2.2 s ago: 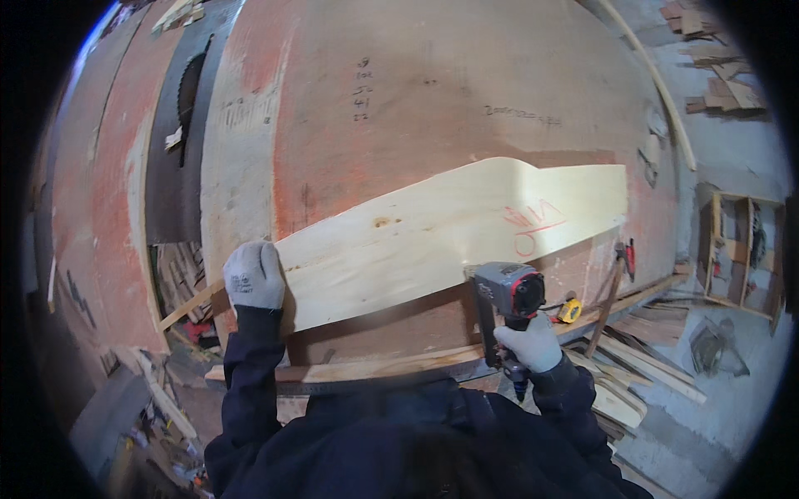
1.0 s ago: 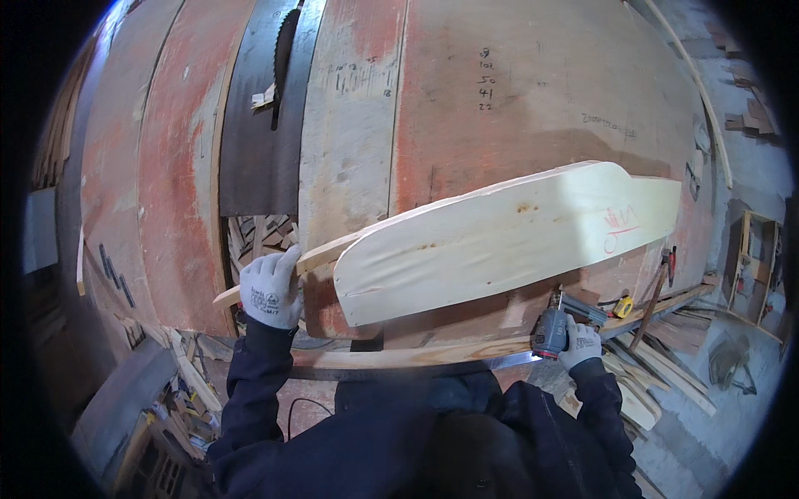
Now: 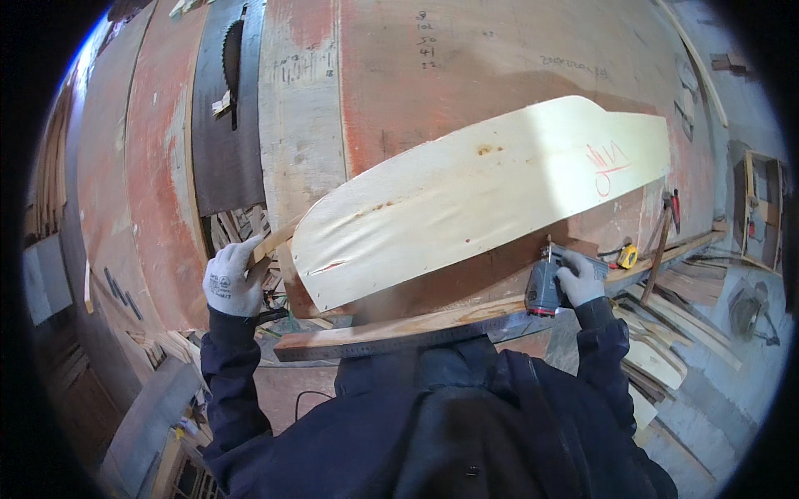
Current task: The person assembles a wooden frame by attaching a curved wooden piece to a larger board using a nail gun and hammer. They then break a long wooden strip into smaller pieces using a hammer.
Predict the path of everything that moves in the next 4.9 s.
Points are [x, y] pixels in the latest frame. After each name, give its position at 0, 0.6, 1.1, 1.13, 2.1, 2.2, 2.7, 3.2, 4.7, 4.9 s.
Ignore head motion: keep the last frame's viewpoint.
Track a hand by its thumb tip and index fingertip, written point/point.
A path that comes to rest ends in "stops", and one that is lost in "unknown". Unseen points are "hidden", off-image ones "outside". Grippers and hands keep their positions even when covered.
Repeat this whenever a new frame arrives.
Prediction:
curved plywood panel assembly with wooden strip: [481, 193] [499, 196] [506, 185] [507, 183] [495, 168] [494, 158] [501, 111] [507, 133] [537, 152] [537, 163]
gray pneumatic nail gun: [556, 281] [585, 291] stops
claw hammer with wooden handle: [660, 243] [660, 243] [660, 243] [660, 243] [660, 243] [660, 243] [660, 243] [653, 232] [553, 253] [591, 253]
left hand: [262, 262]/[257, 239] [270, 283]/[265, 278] [262, 277]/[255, 272] [262, 275]/[256, 270] [244, 250]/[240, 227] [234, 235]/[231, 211] [268, 196]/[265, 182] [305, 226]/[296, 213] [317, 221]/[311, 207] [318, 228]/[316, 215]
right hand: [560, 270]/[562, 256] [576, 223]/[548, 207] [563, 220]/[542, 207] [561, 221]/[541, 208] [542, 206]/[525, 196] [534, 194]/[518, 185] [601, 202]/[594, 201] [635, 273]/[648, 270] [540, 332]/[545, 322] [563, 330]/[570, 319]

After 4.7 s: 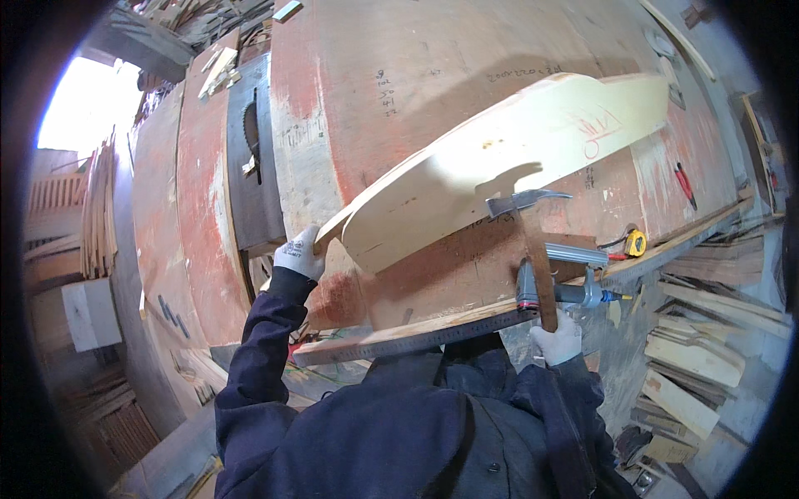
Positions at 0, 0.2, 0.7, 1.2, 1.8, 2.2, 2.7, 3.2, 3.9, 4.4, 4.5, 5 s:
curved plywood panel assembly with wooden strip: [499, 160] [496, 168] [510, 184] [497, 187] [484, 193] [499, 190] [511, 179] [503, 172] [488, 175] [507, 197] [503, 198] [490, 173]
claw hammer with wooden handle: [537, 249] [573, 241] [521, 249] [609, 225] [463, 241] [471, 237] [502, 232] [492, 229] [501, 312] [501, 330] [503, 329] [496, 293]
left hand: [324, 246]/[318, 236] [322, 250]/[320, 240] [332, 270]/[333, 254] [334, 254]/[334, 244] [339, 251]/[337, 246] [339, 255]/[339, 250] [335, 253]/[336, 242] [363, 254]/[348, 212] [363, 257]/[364, 230] [374, 291]/[382, 279] [379, 296]/[384, 287] [365, 280]/[360, 233]
right hand: [536, 329]/[543, 319] [557, 323]/[565, 311] [539, 317]/[544, 307] [527, 335]/[524, 323] [503, 306]/[512, 289] [503, 306]/[511, 292] [525, 303]/[534, 287] [522, 299]/[530, 288] [503, 373]/[508, 369] [485, 388]/[492, 381] [483, 386]/[488, 380] [470, 364]/[473, 357]

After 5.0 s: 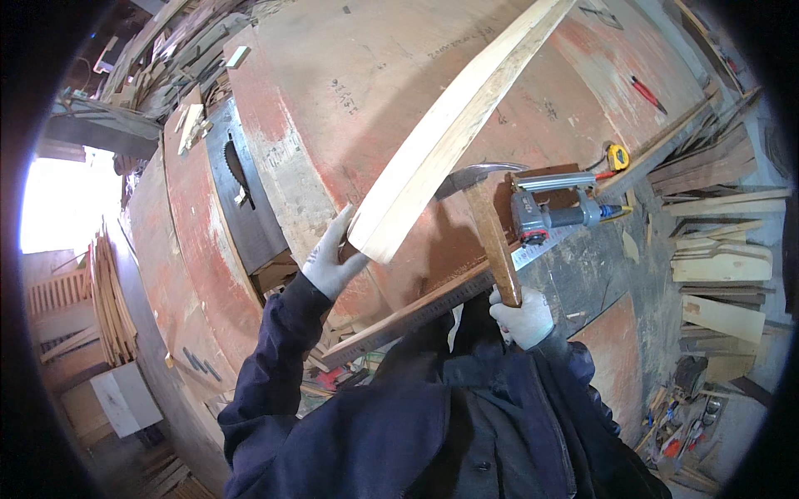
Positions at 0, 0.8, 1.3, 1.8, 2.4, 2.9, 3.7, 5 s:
curved plywood panel assembly with wooden strip: [449, 125] [457, 132] [473, 140] [449, 120] [459, 117] [464, 109] [488, 115] [458, 117]
claw hammer with wooden handle: [492, 227] [505, 228] [522, 249] [525, 252] [521, 251] [553, 238] [610, 151] [604, 146]
left hand: [368, 255]/[353, 216] [376, 282]/[387, 282] [391, 284]/[392, 282] [343, 249]/[336, 244] [338, 250]/[330, 237] [343, 260]/[336, 240] [351, 280]/[342, 260] [341, 266]/[331, 256]
right hand: [494, 309]/[495, 302] [510, 309]/[511, 302] [522, 322]/[524, 319] [523, 325]/[526, 327] [524, 323]/[527, 321] [549, 309]/[549, 305] [610, 171]/[612, 174] [555, 241]/[554, 218]

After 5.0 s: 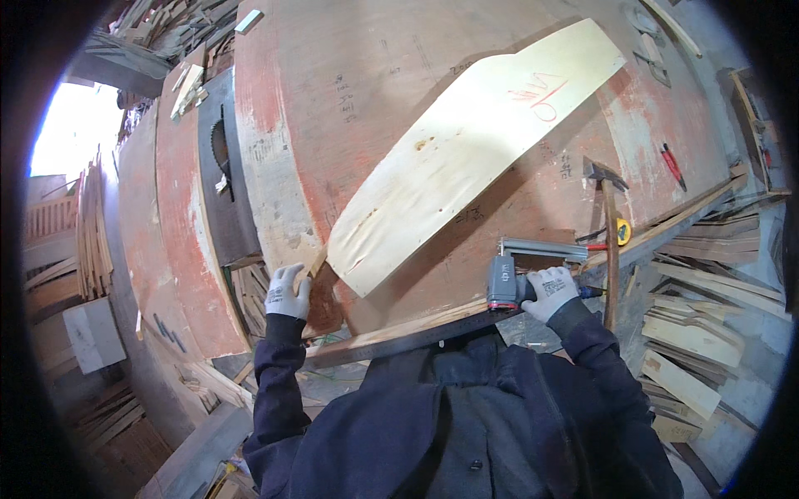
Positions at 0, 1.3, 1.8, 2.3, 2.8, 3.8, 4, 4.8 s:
curved plywood panel assembly with wooden strip: [464, 147] [468, 151] [452, 158] [472, 182] [471, 189] [470, 157] [473, 147] [477, 151]
gray pneumatic nail gun: [527, 274] [519, 282] [501, 297] [501, 297] [501, 297] hidden hidden hidden
left hand: [309, 281]/[301, 268] [322, 286]/[315, 279] [283, 280]/[278, 270] [279, 312]/[267, 289] [288, 307]/[281, 292] [382, 334]/[384, 326] [411, 323]/[414, 315] [408, 316]/[411, 309]
right hand: [526, 304]/[533, 280] [548, 261]/[548, 247] [582, 135]/[579, 112] [548, 102]/[542, 95] [549, 95]/[545, 93] [538, 154]/[541, 163] [538, 159]/[541, 169] [546, 169]/[550, 168]

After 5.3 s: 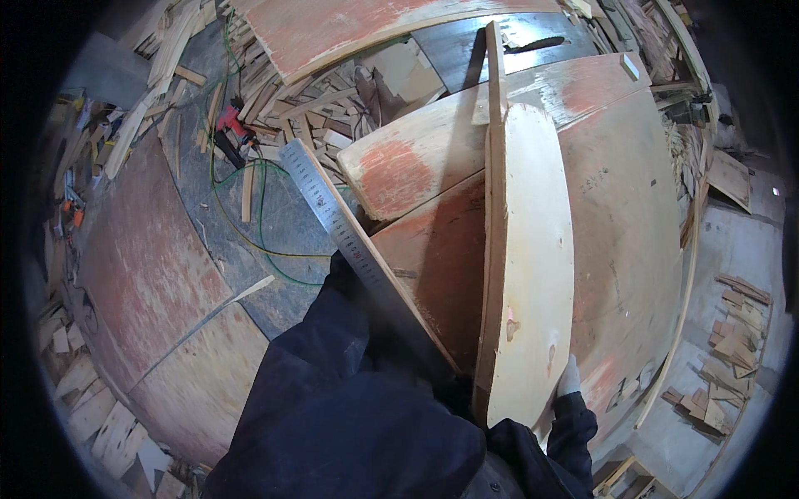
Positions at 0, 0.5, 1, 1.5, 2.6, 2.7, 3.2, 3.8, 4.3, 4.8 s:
curved plywood panel assembly with wooden strip: [533, 274] [514, 259] [491, 260] [488, 261] [508, 232] [510, 228] [513, 216] [517, 215] [528, 205] [522, 234]
left hand: [368, 237]/[371, 235] [366, 224]/[368, 222] [287, 206]/[288, 200] [463, 242]/[457, 234] [500, 174]/[489, 176] [506, 167]/[495, 172] [520, 155]/[500, 160] [504, 147]/[501, 154] [520, 148]/[518, 160] [506, 195]/[499, 199]
right hand: [559, 350]/[551, 356] [546, 357]/[544, 358] [530, 357]/[534, 358] [518, 356]/[520, 356] [525, 350]/[526, 349] [527, 347]/[526, 347] [534, 336]/[533, 335] [549, 322]/[545, 324] [549, 318]/[546, 317] [552, 338]/[551, 341]

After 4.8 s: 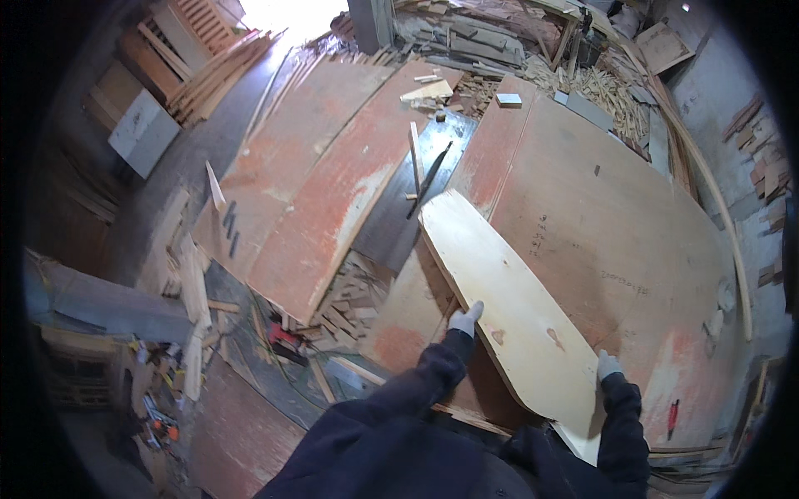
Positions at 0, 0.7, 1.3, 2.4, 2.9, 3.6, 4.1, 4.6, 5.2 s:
curved plywood panel assembly with wooden strip: [518, 312] [512, 291] [512, 289] [508, 299] [503, 297] [509, 291] [508, 285] [515, 272] [498, 305]
left hand: [480, 305]/[482, 306] [481, 283]/[479, 287] [479, 281]/[477, 290] [473, 287]/[474, 294] [471, 287]/[469, 291] [477, 274]/[473, 279] [477, 266]/[476, 272] [480, 253]/[475, 260] [464, 287]/[463, 294]
right hand: [599, 360]/[601, 361] [600, 342]/[601, 342] [597, 343]/[598, 344] [594, 360]/[596, 359] [591, 355]/[593, 355] [591, 345]/[592, 346] [592, 338]/[593, 340] [588, 327]/[590, 328] [578, 379]/[580, 380]

